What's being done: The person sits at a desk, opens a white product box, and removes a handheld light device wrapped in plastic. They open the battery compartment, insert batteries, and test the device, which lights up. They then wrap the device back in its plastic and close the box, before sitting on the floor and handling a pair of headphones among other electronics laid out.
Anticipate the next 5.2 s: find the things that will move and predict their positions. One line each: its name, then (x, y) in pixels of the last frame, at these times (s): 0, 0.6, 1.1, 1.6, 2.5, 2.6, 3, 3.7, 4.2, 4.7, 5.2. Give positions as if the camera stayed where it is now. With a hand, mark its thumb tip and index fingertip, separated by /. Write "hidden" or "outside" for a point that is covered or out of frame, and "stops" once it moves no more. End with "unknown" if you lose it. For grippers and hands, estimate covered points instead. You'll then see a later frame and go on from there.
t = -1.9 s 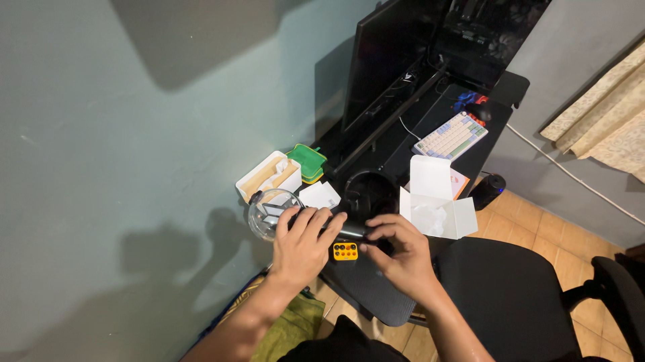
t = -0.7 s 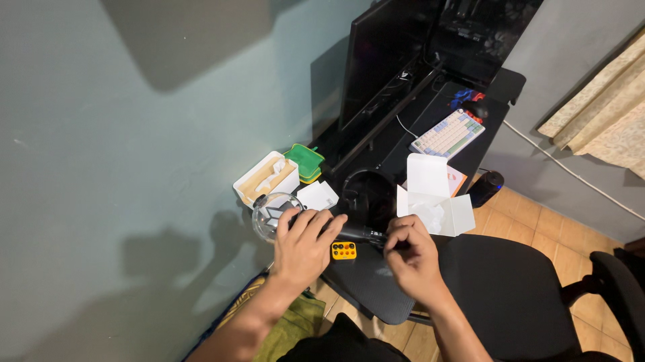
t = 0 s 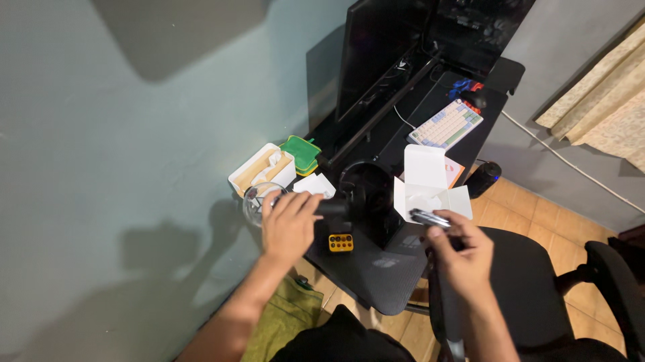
black light stick with clear globe: (290, 206) (322, 192) (324, 203) (320, 188) stops
small round black end cap: (453, 242) (439, 296) (437, 300) (428, 273) (374, 261) (372, 257) hidden hidden hidden hidden (366, 255)
black cylindrical battery holder: (429, 218) (415, 279) (413, 284) (403, 256) (331, 227) (332, 227) (344, 228) (385, 256) (379, 260) (364, 247) (326, 238)
small black battery: hidden hidden hidden hidden hidden hidden hidden (389, 257) (383, 261) (390, 256) (355, 228)
left hand: (318, 213)/(321, 197) (319, 213)/(332, 209) (319, 219)/(327, 220) (312, 216)/(319, 192) (328, 225)/(325, 203) (331, 227)/(326, 203) (349, 233)/(339, 209) (386, 268)/(385, 228) (379, 271)/(382, 235) (365, 260)/(363, 227) (330, 251)/(322, 219)
right hand: (426, 231)/(430, 214) (416, 289)/(420, 274) (414, 294)/(417, 281) (408, 267)/(409, 255) (370, 268)/(373, 247) (368, 267)/(374, 242) (369, 250)/(376, 231) (388, 280)/(395, 245) (380, 279)/(391, 250) (395, 259)/(408, 246) (361, 229)/(362, 227)

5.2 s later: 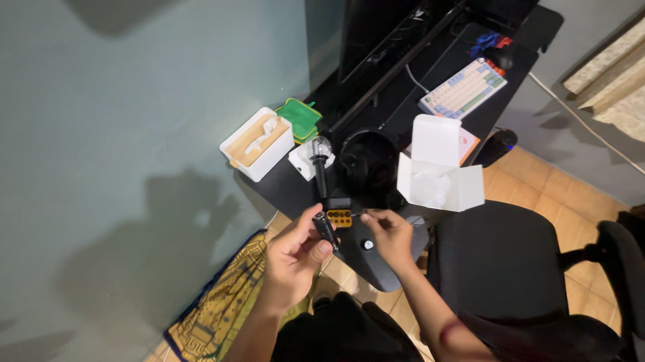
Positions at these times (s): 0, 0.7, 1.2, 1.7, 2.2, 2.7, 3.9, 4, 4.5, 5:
black cylindrical battery holder: (326, 230) (295, 238) (338, 232) (328, 234) (343, 236) (345, 236) (297, 226) (296, 225) (298, 224) (302, 223)
small black battery: (358, 214) (333, 217) hidden hidden hidden hidden hidden hidden hidden hidden
small black battery: hidden hidden hidden hidden hidden (351, 238) (349, 218) (347, 219) (342, 215) hidden
left hand: (330, 244)/(322, 208) (299, 251)/(289, 217) (341, 249)/(335, 212) (332, 243)/(319, 219) (346, 257)/(339, 224) (339, 250)/(341, 227) (289, 239)/(290, 215) (288, 238)/(290, 215) (290, 236)/(293, 213) (291, 233)/(297, 213)
right hand: (364, 216)/(366, 213) (339, 223)/(337, 217) (352, 248)/(350, 233) (344, 263)/(350, 239) (357, 243)/(360, 235) (348, 252)/(360, 239) (351, 220)/(352, 216) (352, 221)/(350, 218) (348, 223)/(345, 215) (353, 212)/(354, 204)

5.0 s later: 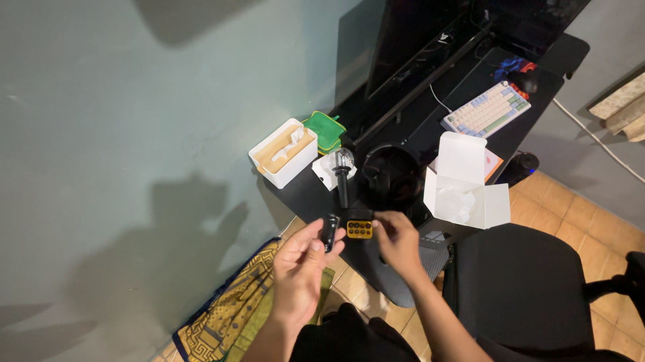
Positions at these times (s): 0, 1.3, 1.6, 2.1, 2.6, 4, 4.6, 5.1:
black light stick with clear globe: (343, 177) (343, 177) (343, 177) (343, 177) (343, 177) (354, 186) (360, 180) (374, 232)
black cylindrical battery holder: (330, 232) (362, 248) (364, 253) (350, 243) (335, 243) (405, 251) (448, 253) (445, 254)
small black battery: hidden hidden (369, 255) (411, 239) (379, 226) hidden hidden hidden
left hand: (319, 242)/(324, 222) (356, 258)/(355, 227) (358, 260)/(359, 231) (348, 250)/(342, 222) (332, 247)/(329, 221) (344, 221)/(359, 205) (358, 190)/(363, 177) (387, 247)/(398, 222)
right hand: (375, 224)/(375, 217) (371, 273)/(378, 248) (370, 278)/(376, 256) (409, 248)/(424, 236) (382, 230)/(385, 226) (410, 250)/(406, 237) (445, 261)/(447, 248) (447, 267)/(454, 247)

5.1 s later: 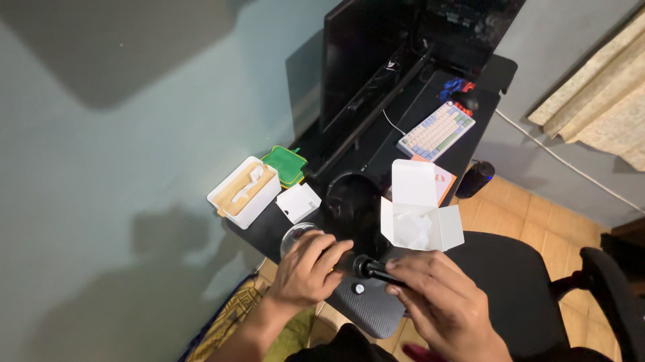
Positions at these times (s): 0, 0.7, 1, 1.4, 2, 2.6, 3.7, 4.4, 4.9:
black light stick with clear globe: (322, 254) (317, 273) (308, 274) (301, 279) (308, 289) (308, 288) (312, 287) (324, 295) (326, 305)
small round black end cap: (358, 289) (358, 289) (358, 289) (356, 267) (341, 283) (340, 283) (360, 270) (375, 286) hidden
black cylindrical battery holder: (383, 274) (361, 280) (319, 262) (316, 263) hidden hidden hidden hidden hidden
left hand: (340, 267)/(347, 242) (338, 283)/(336, 254) (318, 281)/(308, 254) (317, 285)/(303, 257) (335, 299)/(327, 269) (333, 300)/(325, 268) (335, 299)/(331, 265) (343, 307)/(342, 273) (348, 320)/(348, 288)
right hand: (387, 287)/(390, 267) (384, 291)/(377, 276) (360, 288)/(355, 270) (353, 276)/(351, 258) (366, 297)/(346, 286) (368, 294)/(342, 283) (346, 310)/(344, 258) (355, 303)/(367, 272) (352, 303)/(366, 283)

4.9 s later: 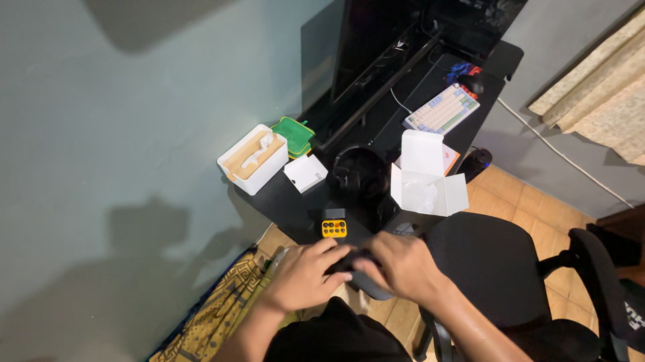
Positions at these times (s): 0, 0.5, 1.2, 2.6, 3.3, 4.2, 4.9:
black light stick with clear globe: (333, 263) (323, 261) (398, 220) (517, 230) (440, 216) (400, 242) (402, 240)
translucent white plastic bag: (419, 195) (419, 195) (419, 195) (418, 217) (387, 229) (385, 183) (416, 166)
left hand: (351, 280)/(351, 252) (348, 282)/(358, 257) (412, 259)/(422, 249) (379, 180)/(382, 182) (365, 221)/(372, 216) (382, 243)/(381, 227) (370, 199)/(366, 193)
right hand: (355, 264)/(369, 248) (372, 257)/(376, 269) (421, 277)/(408, 271) (450, 266)/(474, 253) (429, 253)/(427, 238) (411, 268)/(411, 226) (409, 258)/(402, 238)

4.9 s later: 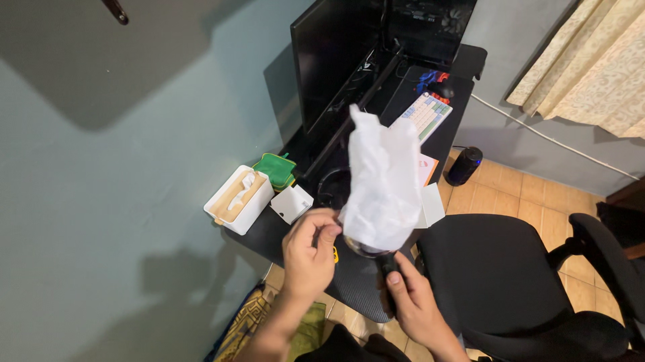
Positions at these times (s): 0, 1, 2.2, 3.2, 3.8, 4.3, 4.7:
black light stick with clear globe: (383, 255) (425, 264) (397, 254) (385, 240) (424, 194) (403, 206) (395, 220)
translucent white plastic bag: (381, 183) (423, 186) (412, 188) (403, 172) (431, 173) (404, 200) (395, 216)
left hand: (338, 223)/(333, 217) (396, 250)/(396, 236) (359, 229)/(367, 220) (417, 217)/(367, 151) (422, 217)/(412, 166) (401, 220)/(390, 186) (391, 237)/(379, 203)
right hand: (391, 274)/(384, 253) (432, 248)/(416, 248) (400, 247)/(389, 231) (401, 255)/(402, 230) (419, 205)/(446, 155) (403, 232)/(415, 189) (401, 246)/(409, 204)

